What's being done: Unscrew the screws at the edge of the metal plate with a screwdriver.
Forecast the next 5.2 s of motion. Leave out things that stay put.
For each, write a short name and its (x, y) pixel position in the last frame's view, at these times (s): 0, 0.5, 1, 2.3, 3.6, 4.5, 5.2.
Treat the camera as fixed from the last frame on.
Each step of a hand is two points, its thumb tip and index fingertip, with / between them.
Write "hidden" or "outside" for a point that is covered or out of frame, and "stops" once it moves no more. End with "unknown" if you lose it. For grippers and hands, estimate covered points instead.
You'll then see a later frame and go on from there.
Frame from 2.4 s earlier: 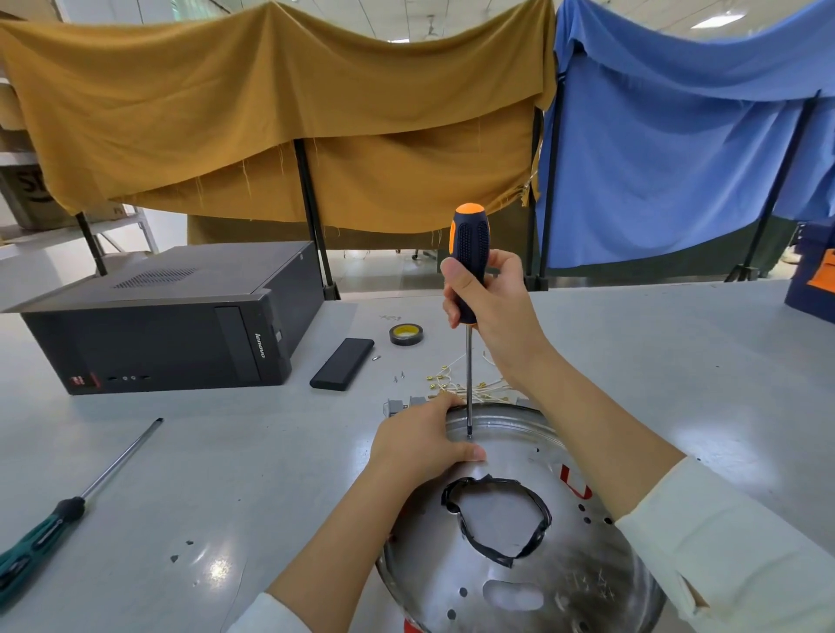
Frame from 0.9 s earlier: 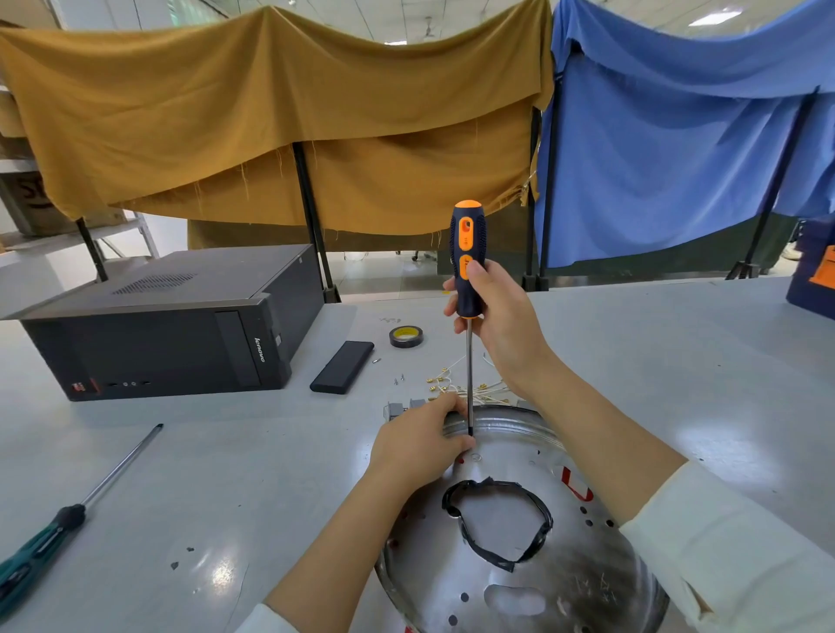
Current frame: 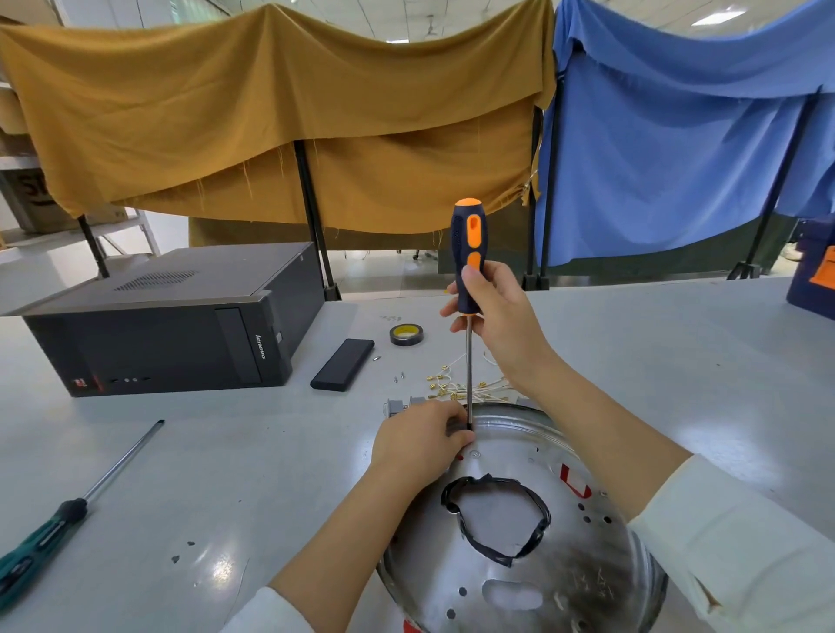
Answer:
navy and orange screwdriver: (468, 290) (481, 291) (527, 324) (506, 402) (560, 431) (559, 409) (575, 402)
round metal plate: (515, 532) (516, 533) (511, 528) (506, 538) (471, 504) (476, 521) (506, 523)
red plastic ring: (412, 626) (412, 626) (412, 626) hidden (471, 595) (489, 627) (504, 632)
small screw: (470, 427) (471, 425) hidden hidden hidden hidden (390, 386)
left hand: (471, 423)/(466, 418) (473, 420)/(467, 418) (469, 420)/(465, 420) (387, 383)/(383, 377) (418, 457)/(370, 422) (459, 407)/(440, 417) (432, 423)/(421, 440)
right hand: (462, 269)/(458, 269) (459, 297)/(480, 324) (499, 333)/(496, 326) (486, 437)/(494, 398) (535, 476)/(546, 429) (561, 429)/(546, 409) (570, 424)/(554, 402)

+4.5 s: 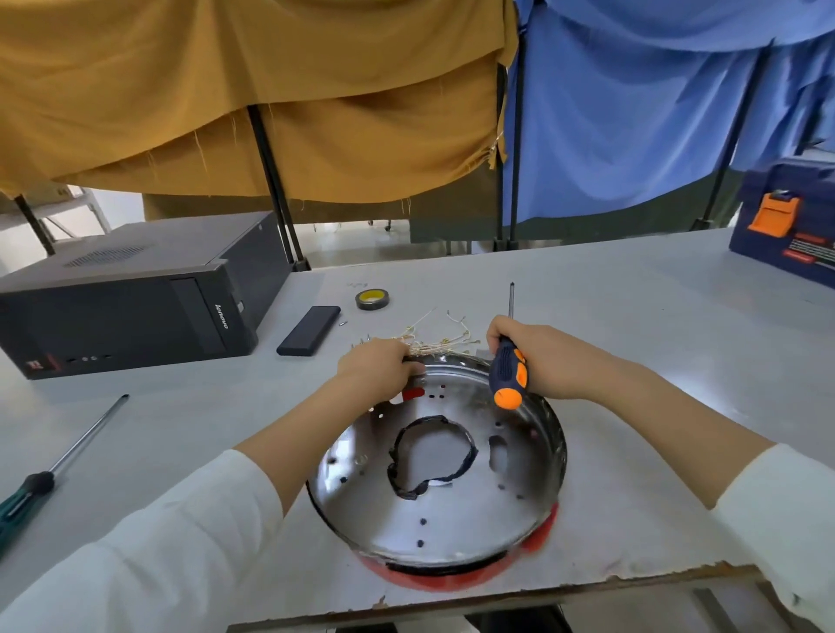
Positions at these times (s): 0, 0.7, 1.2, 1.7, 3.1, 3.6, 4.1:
navy and orange screwdriver: (509, 352) (524, 345) (528, 337) (528, 334) (525, 347) (497, 280) (532, 258)
round metal plate: (437, 459) (463, 459) (461, 461) (456, 461) (477, 458) (492, 461) (492, 451)
red plastic ring: (450, 548) (462, 550) (465, 559) (468, 581) (453, 565) (489, 577) (497, 555)
left hand: (419, 360)/(402, 371) (392, 375)/(383, 392) (414, 374)/(397, 384) (403, 364)/(395, 374) (397, 399)/(389, 394) (426, 369)/(429, 370) (435, 361)/(451, 349)
right hand: (511, 371)/(497, 353) (520, 365)/(504, 346) (511, 360)/(506, 342) (508, 352)/(507, 339) (516, 369)/(506, 350) (454, 285)/(472, 290) (504, 260)/(516, 291)

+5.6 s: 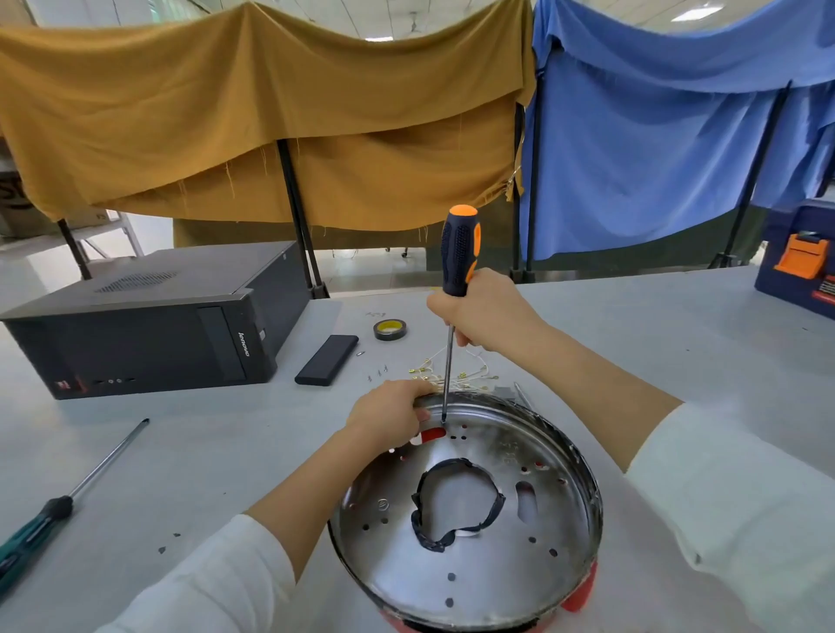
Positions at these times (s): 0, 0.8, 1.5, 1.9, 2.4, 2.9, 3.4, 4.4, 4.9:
round metal plate: (463, 508) (476, 522) (483, 522) (488, 519) stops
right hand: (436, 300)/(450, 317) (422, 285)/(427, 281) (425, 263)/(446, 254) (414, 260)/(437, 274) (399, 279)/(438, 282) (399, 267)/(427, 270) (399, 262)/(429, 271) (409, 240)/(430, 254) (403, 233)/(423, 243)

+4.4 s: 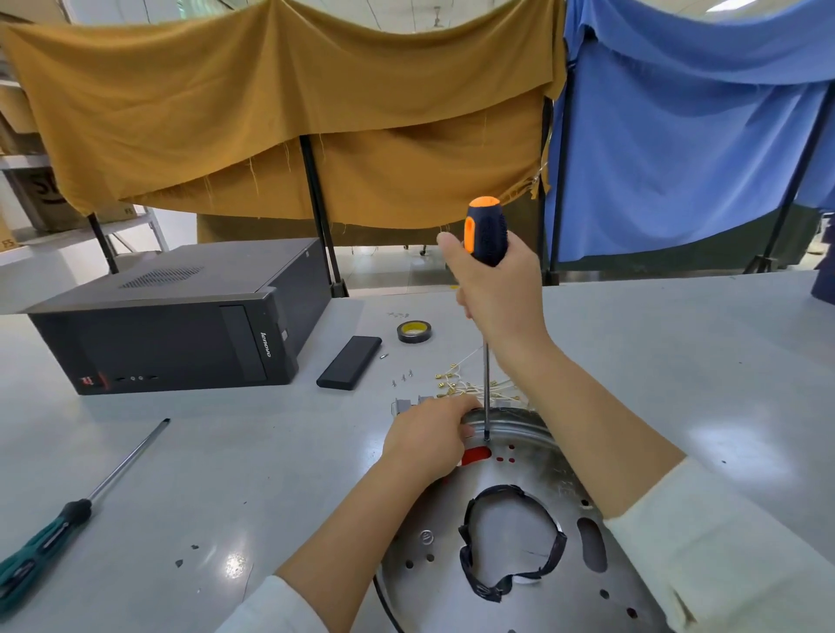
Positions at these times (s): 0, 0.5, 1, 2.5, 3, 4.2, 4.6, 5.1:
left hand: (454, 423)/(481, 409) (457, 422)/(484, 403) (456, 424)/(485, 404) (459, 418)/(483, 403) (457, 421)/(481, 408) (459, 424)/(480, 398) (464, 423)/(486, 416) (487, 432)/(485, 423)
right hand: (448, 239)/(471, 255) (441, 232)/(462, 243) (459, 223)/(477, 244) (491, 249)/(476, 252) (484, 246)/(467, 252) (449, 266)/(473, 254) (470, 251)/(480, 247) (469, 258)/(487, 254)

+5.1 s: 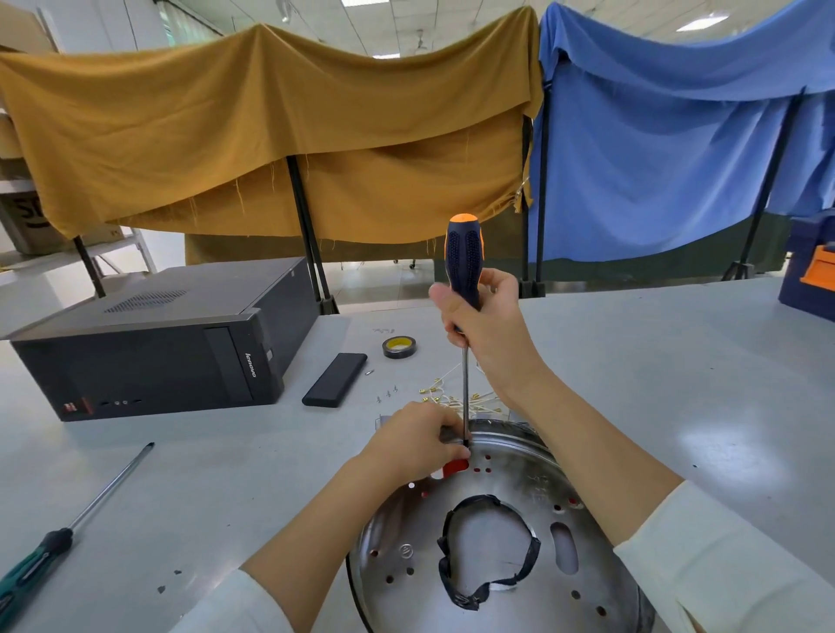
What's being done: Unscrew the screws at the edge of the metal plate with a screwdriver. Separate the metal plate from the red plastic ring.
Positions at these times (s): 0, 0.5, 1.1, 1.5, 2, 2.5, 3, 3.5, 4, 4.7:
navy and orange screwdriver: (465, 313) (454, 314) (442, 313) (470, 288) (545, 245) (604, 424) (607, 451) (608, 412) stops
small screw: (466, 445) (466, 442) (465, 442) (460, 436) hidden hidden hidden hidden (378, 398) (375, 411)
left hand: (466, 445)/(465, 436) (470, 439)/(462, 434) (469, 438)/(451, 434) (467, 437)/(457, 437) (454, 405)/(450, 410) (413, 407)/(411, 408) (403, 402)/(400, 402) (362, 397)/(367, 396) (370, 399)/(372, 398) (354, 469)/(368, 459)
right hand: (438, 279)/(457, 274) (432, 295)/(447, 282) (430, 298)/(434, 295) (476, 251)/(447, 266) (520, 219)/(536, 234) (635, 445)/(597, 425) (641, 461)/(588, 440) (456, 453)/(451, 425) (454, 453)/(467, 442) (559, 466)/(569, 455)

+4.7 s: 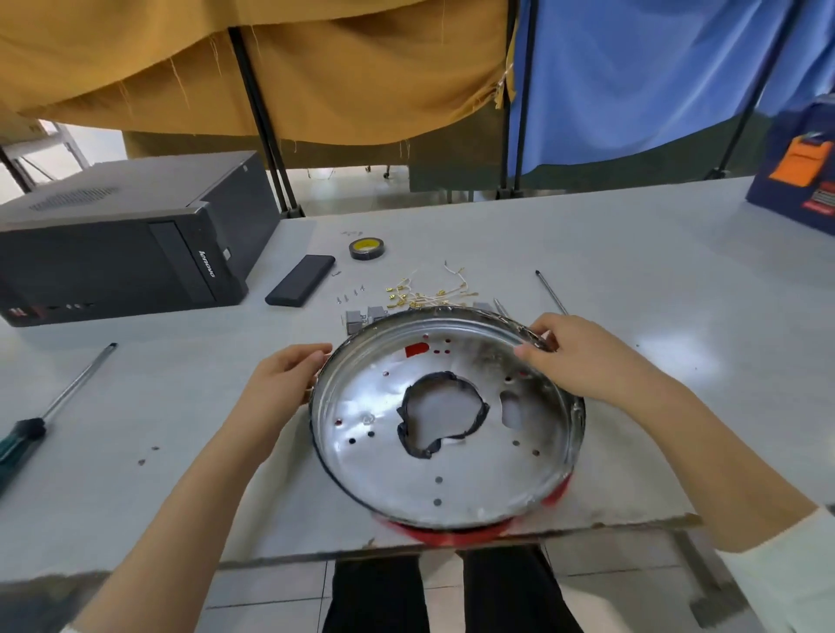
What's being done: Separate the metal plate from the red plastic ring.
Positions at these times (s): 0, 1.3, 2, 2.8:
round metal plate: (446, 416) (515, 399) (516, 402) (531, 378)
red plastic ring: (454, 529) (263, 442) (291, 422) (325, 390)
left hand: (319, 352)/(334, 345) (181, 389)/(213, 357) (225, 366)/(249, 333) (252, 341)/(276, 315)
right hand: (513, 343)/(524, 336) (622, 367)/(633, 389) (619, 374)/(627, 368) (618, 338)/(635, 342)

